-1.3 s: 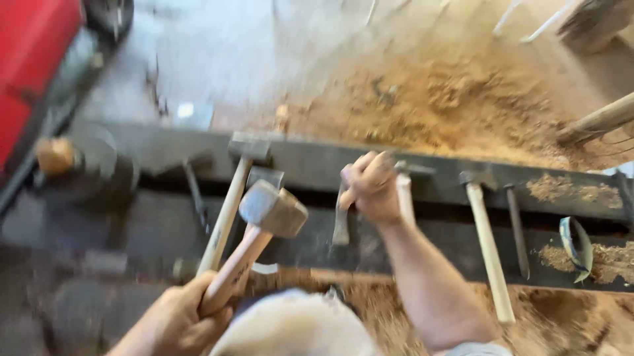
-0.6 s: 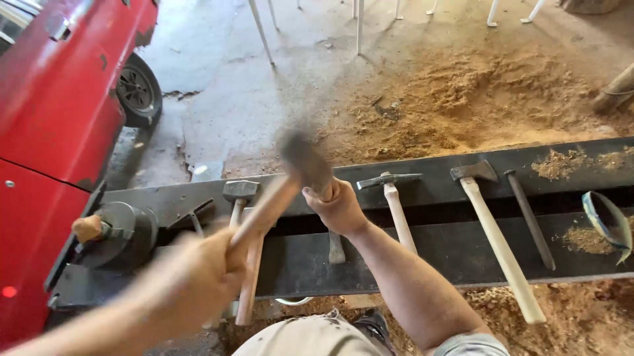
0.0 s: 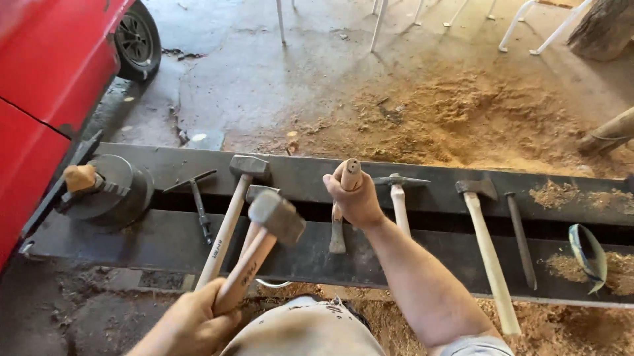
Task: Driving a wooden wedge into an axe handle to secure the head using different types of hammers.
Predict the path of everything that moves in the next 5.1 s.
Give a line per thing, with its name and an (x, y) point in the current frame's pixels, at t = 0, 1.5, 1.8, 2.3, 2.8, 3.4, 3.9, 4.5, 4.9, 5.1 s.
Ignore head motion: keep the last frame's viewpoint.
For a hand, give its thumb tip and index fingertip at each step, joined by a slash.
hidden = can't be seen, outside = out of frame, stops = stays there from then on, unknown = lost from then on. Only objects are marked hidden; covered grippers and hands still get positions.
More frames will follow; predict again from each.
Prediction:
short sledgehammer with wooden handle: (258, 251) (241, 287) (249, 214) (294, 187) (275, 268) (282, 247) (261, 251) stops
narrow axe-like pick hammer with wooden handle: (344, 198) (339, 198) (345, 195) (346, 201) (352, 197) (371, 221) (287, 262) (275, 281) (277, 299) (279, 301)
left hand: (231, 317)/(233, 313) (219, 343)/(221, 335) (219, 276)/(233, 251) (251, 246)/(247, 249) (247, 306)/(246, 304) (265, 264)/(276, 241) (238, 288)/(249, 285) (191, 299)/(198, 285) (212, 304)/(220, 294) (214, 303)/(224, 293)
right hand: (326, 180)/(338, 189) (337, 188)/(332, 213) (331, 182)/(342, 192) (329, 181)/(338, 189) (341, 181)/(344, 188) (448, 241)/(463, 250) (376, 302)/(389, 262) (326, 310)/(324, 318) (299, 331)/(317, 331) (299, 333)/(319, 336)

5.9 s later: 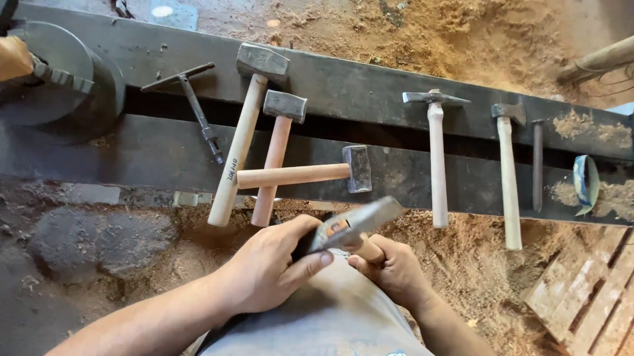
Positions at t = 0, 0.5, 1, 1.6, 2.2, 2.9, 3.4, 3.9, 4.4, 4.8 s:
narrow axe-like pick hammer with wooden handle: (364, 245) (336, 233) (325, 234) (321, 236) (320, 238) (333, 243) (329, 236) (372, 232) (363, 202) (354, 183)
left hand: (328, 257)/(321, 243) (300, 230)/(301, 219) (278, 245)/(288, 232) (276, 248)/(285, 234) (283, 238)/(285, 223) (288, 260)/(294, 229) (278, 258)/(297, 222) (290, 257)/(314, 252) (312, 265)/(331, 252) (256, 219)/(298, 198)
right hand: (351, 260)/(359, 258) (349, 266)/(356, 254) (343, 267)/(349, 252) (342, 267)/(348, 249) (341, 268)/(347, 248) (339, 262)/(352, 260) (342, 258)/(360, 261) (350, 254)/(353, 247) (339, 235)/(350, 232) (342, 224)/(360, 222)

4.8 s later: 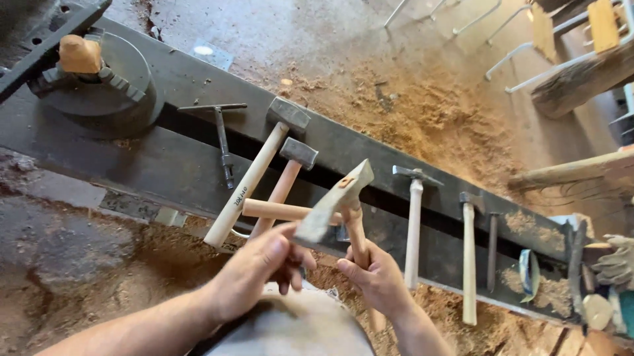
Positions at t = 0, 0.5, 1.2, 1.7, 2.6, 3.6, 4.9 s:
short sledgehammer with wooden handle: (295, 213) (295, 213) (295, 213) (308, 223) (292, 243) (328, 208) (446, 169)
narrow axe-like pick hammer with wooden handle: (354, 229) (351, 258) (467, 240) (437, 179) (440, 180) (431, 192) (425, 198)
left hand: (284, 239)/(314, 231) (308, 250)/(314, 243) (379, 239)/(376, 238) (303, 232)/(311, 214) (277, 277)/(282, 273) (313, 256)/(313, 255) (418, 233)/(413, 243)
right hand: (338, 264)/(353, 265) (371, 297)/(374, 282) (587, 254)/(579, 257) (459, 168)/(466, 179) (455, 165)/(456, 173) (421, 167)/(434, 187) (416, 166)/(430, 185)

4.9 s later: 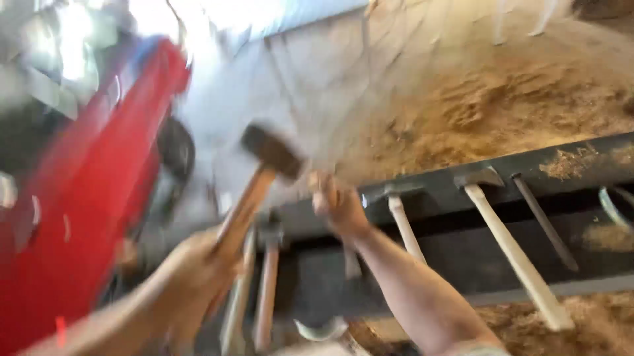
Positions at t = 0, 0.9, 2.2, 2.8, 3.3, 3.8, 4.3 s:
short sledgehammer with wooden handle: (251, 200) (257, 325) hidden (221, 265) (258, 323) (256, 275) hidden
narrow axe-like pick hammer with wooden handle: (337, 210) (313, 206) (329, 208) (328, 204) (317, 207) (328, 208) (331, 204)
left hand: (241, 261)/(225, 274) outside (220, 276)/(219, 277) (233, 343)/(220, 344) outside (245, 342)/(249, 338) (225, 246)/(231, 247)
right hand: (309, 192)/(327, 198) (299, 194)/(305, 200) (306, 197)/(320, 203) (311, 188)/(326, 195) (306, 193)/(312, 200) (313, 197)/(323, 204) (308, 196)/(325, 199)

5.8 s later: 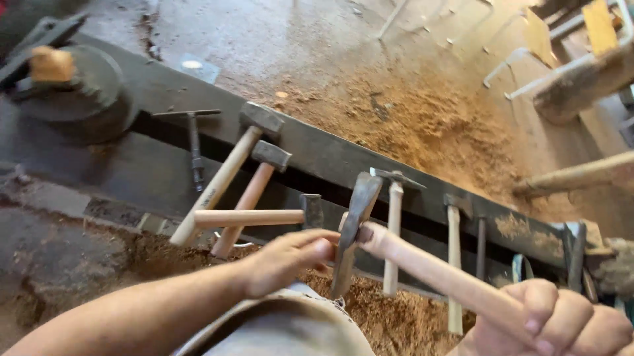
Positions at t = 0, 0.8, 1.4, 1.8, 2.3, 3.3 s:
narrow axe-like pick hammer with wooden handle: (421, 263) (296, 248) (299, 260) (295, 260) (294, 265) (364, 269)
left hand: (329, 248)/(346, 247) (248, 252)/(260, 230) (269, 274)/(278, 251) (265, 276)/(274, 254) (263, 285)/(274, 262) (344, 266)/(346, 252)
right hand: (615, 345)/outside (320, 308)/(310, 299) (292, 264)/(287, 257) (296, 259)/(284, 257) (292, 260)/(284, 253) (369, 287)/(363, 273)

